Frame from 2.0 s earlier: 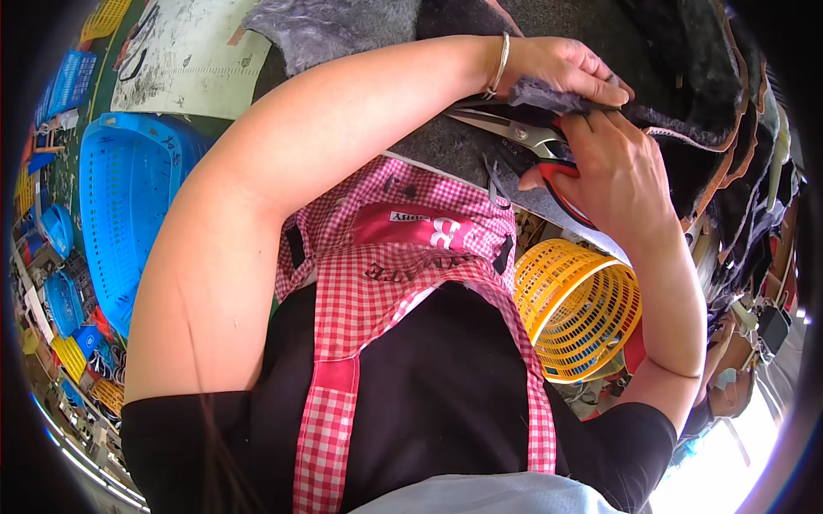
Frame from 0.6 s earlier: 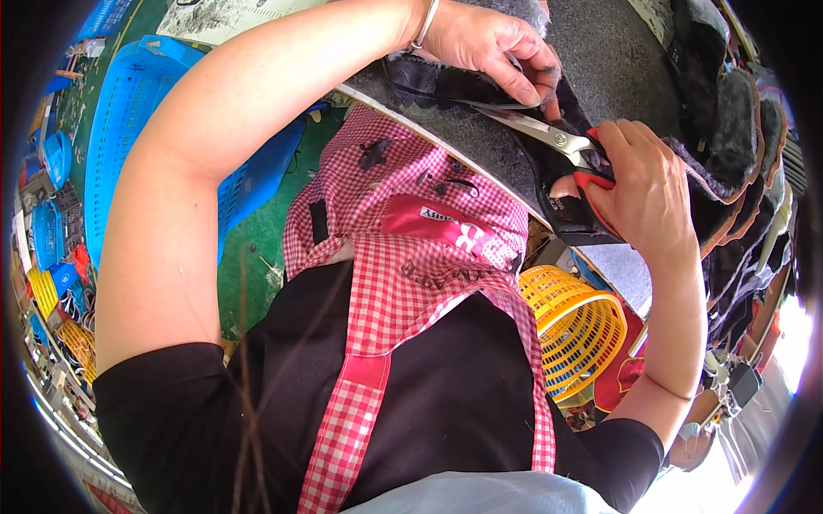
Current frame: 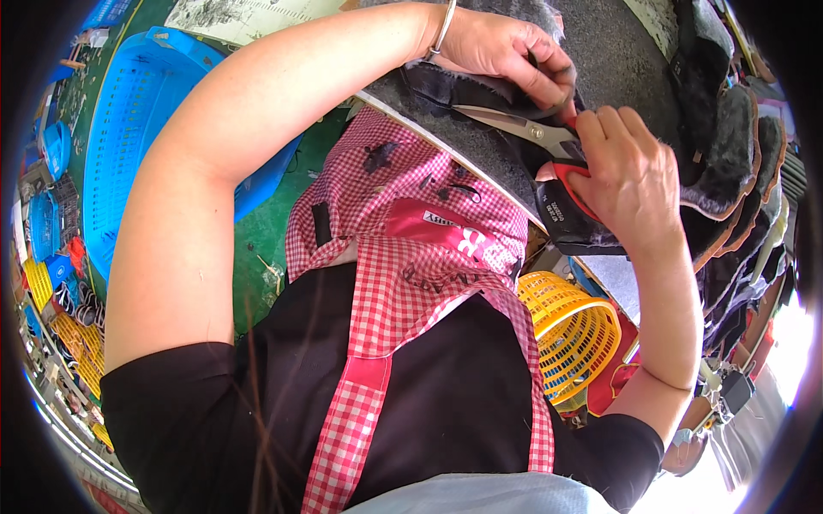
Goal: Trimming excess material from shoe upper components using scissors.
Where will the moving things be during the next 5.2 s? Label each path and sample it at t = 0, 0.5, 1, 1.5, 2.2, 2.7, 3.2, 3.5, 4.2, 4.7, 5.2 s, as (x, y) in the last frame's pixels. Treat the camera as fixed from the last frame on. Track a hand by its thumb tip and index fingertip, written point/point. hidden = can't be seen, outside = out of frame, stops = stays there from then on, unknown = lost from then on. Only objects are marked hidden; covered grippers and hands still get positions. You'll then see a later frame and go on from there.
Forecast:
red and black handled scissors: (547, 136) (534, 139) (545, 140) (582, 133) (557, 179) (563, 192) (570, 196) (567, 193) (638, 193) (555, 183) (542, 171)
grey and black fur-lined shoe upper: (527, 96) (518, 60) (519, 66) (539, 64) (580, 95) (596, 117) (593, 134) (591, 137) outside (451, 21) (454, 19)
left hand: (541, 121)/(543, 116) (371, 64)/(436, 73) (421, 112)/(444, 73) (442, 52)/(456, 30) (488, 93)/(496, 66) (489, 129)/(514, 99) (497, 151)/(520, 118) (495, 157)/(526, 133) (489, 80)/(517, 65) (459, 113)/(457, 91) (456, 108)/(464, 96)
right hand: (562, 172)/(590, 138) (537, 174)/(570, 141) (538, 167)/(578, 144) (556, 162)/(598, 145) (537, 213)/(584, 198) (543, 223)/(592, 204) (539, 232)/(599, 207) (546, 226)/(600, 200) (585, 208)/(645, 208) (567, 216)/(588, 190) (555, 206)/(576, 181)

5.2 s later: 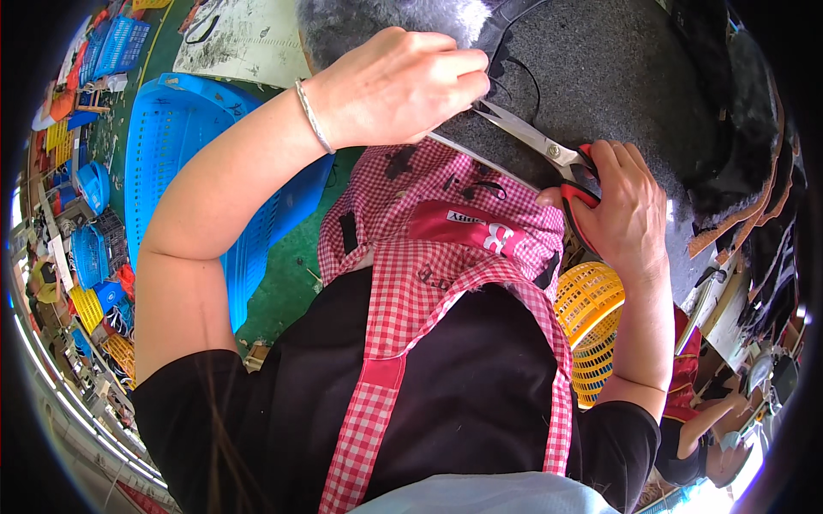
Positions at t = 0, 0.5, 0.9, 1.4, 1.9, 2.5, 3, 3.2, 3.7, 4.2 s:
red and black handled scissors: (558, 155) (551, 147) (552, 127) (542, 121) (548, 121) (553, 111) (547, 97) (531, 83) (517, 91) (478, 93)
grey and black fur-lined shoe upper: (431, 15) (436, 6) (444, 3) (441, 7) outside (447, 2) (453, 1) outside outside outside
left hand: (453, 102)/(458, 89) (456, 84)/(454, 70) (462, 86)/(460, 72) (433, 103)/(429, 90) (439, 79)/(437, 66) (447, 90)/(443, 77) (453, 91)/(444, 77) (457, 88)/(443, 72) (467, 72)/(451, 65) (459, 45)/(456, 48)
right hand: (577, 191)/(594, 161) (531, 197)/(582, 169) (549, 168)/(588, 125) (548, 162)/(582, 115) (548, 163)/(590, 119) (564, 153)/(597, 109) (566, 134)/(588, 80) (550, 118)/(562, 59) (522, 127)/(546, 75) (477, 141)/(516, 92)

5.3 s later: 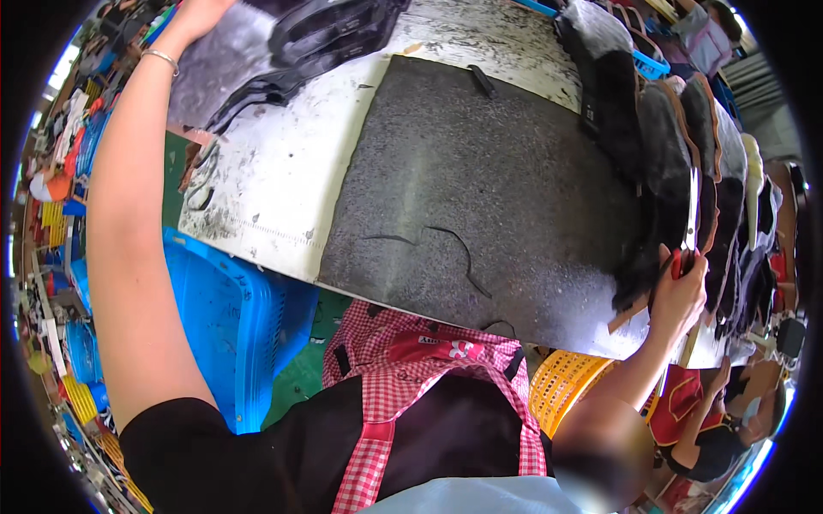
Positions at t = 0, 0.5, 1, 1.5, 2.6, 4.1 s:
red and black handled scissors: (689, 242) (690, 234) (614, 303) (525, 361) (549, 326) (550, 330)
grey and black fur-lined shoe upper: (244, 45) (320, 71) hidden hidden hidden hidden
grey and black fur-lined shoe upper: (662, 180) (608, 228) (494, 238) (483, 230) (488, 229) (496, 241)
left hand: outside (313, 37)/(308, 9) (511, 317)/(533, 290) (528, 304)/(528, 286) (506, 311)/(512, 296) (492, 316)/(497, 322)
right hand: (675, 253)/(692, 253) (640, 238)/(654, 230) (598, 325)/(587, 314) (522, 386)/(503, 381) (546, 349)/(573, 320) (528, 355)/(568, 327)

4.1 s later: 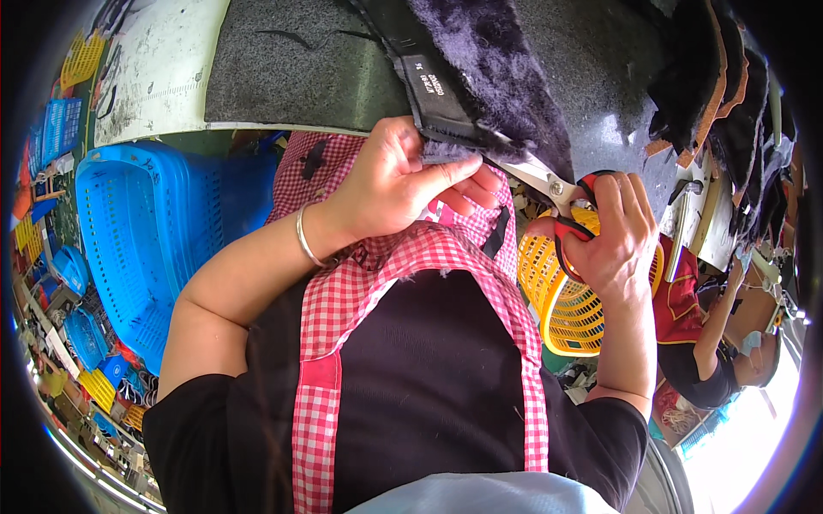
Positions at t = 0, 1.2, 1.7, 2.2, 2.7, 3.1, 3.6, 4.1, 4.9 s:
red and black handled scissors: (562, 193) (567, 192) (565, 198) (592, 198) (588, 203) (584, 167) (560, 131) (565, 132) (533, 87)
grey and black fur-lined shoe upper: (476, 58) (503, 66) (533, 84) (555, 88) (549, 78) (506, 79) (485, 76) (493, 73) (494, 73)
left hand: (474, 165)/(484, 174) (512, 177)/(525, 176) (487, 160)/(499, 146) (556, 155)/(551, 141) (558, 158)/(552, 147) (594, 134)/(592, 134) (604, 62)/(599, 68) (465, 90)/(486, 80) (506, 62)/(531, 63)
right hand: (531, 227)/(589, 192) (572, 223)/(605, 193) (572, 229)/(603, 207) (584, 228)/(620, 203) (571, 241)/(611, 220) (588, 206)/(616, 179) (578, 172)/(606, 138) (585, 166)/(605, 132) (568, 122)/(581, 78)

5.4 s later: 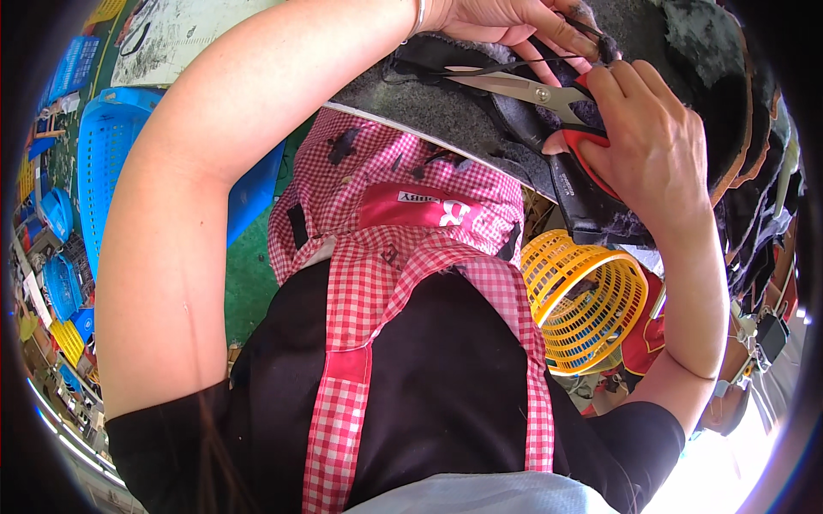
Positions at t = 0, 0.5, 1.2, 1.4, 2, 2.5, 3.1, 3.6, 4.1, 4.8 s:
red and black handled scissors: (550, 98) (532, 100) (517, 106) (513, 97) (456, 112) (656, 192) (682, 119) (547, 207) (535, 210) (523, 206)
grey and black fur-lined shoe upper: (540, 77) (539, 58) (494, 45) (494, 43) (486, 30) (492, 66) (455, 42) (467, 58) (474, 53) (467, 43)
left hand: (586, 52)/(595, 52) (517, 24)/(505, 20) (403, 85)/(390, 79) (408, 99)/(409, 95) (422, 99)/(421, 92) (198, 104)/(243, 42) (457, 139)/(482, 114) (462, 142)/(460, 112) (448, 138)/(458, 122) (458, 123)/(476, 106)
right hand: (572, 138)/(603, 94) (539, 131)/(571, 99) (526, 146)/(558, 95) (536, 132)/(551, 74) (486, 138)/(498, 96) (610, 195)/(645, 190) (654, 107)/(679, 75) (533, 241)/(569, 209) (522, 243)/(560, 217) (517, 239)/(547, 222)

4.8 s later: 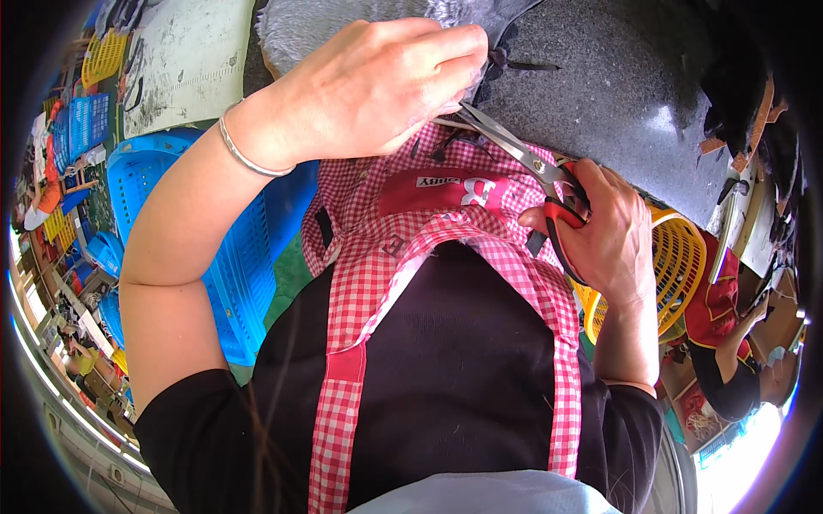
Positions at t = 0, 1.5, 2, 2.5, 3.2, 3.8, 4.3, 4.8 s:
red and black handled scissors: (544, 172) (546, 170) (546, 158) (554, 122) (544, 86) (528, 80) (512, 95) (533, 100)
grey and black fur-lined shoe upper: (424, 13) (437, 9) outside outside outside outside outside (451, 6)
left hand: (444, 95)/(456, 73) (437, 110)/(446, 89) (442, 92)/(443, 73) (457, 90)/(452, 71) (489, 71)/(486, 63) (497, 56)/(495, 55) outside/(482, 6) (399, 109)/(403, 75)
right hand: (544, 209)/(574, 186) (543, 203)/(581, 172) (546, 199)/(582, 169) (565, 158)/(596, 110) (565, 126)/(585, 62) (547, 121)/(564, 48) (526, 135)/(557, 81) (543, 142)/(574, 88)

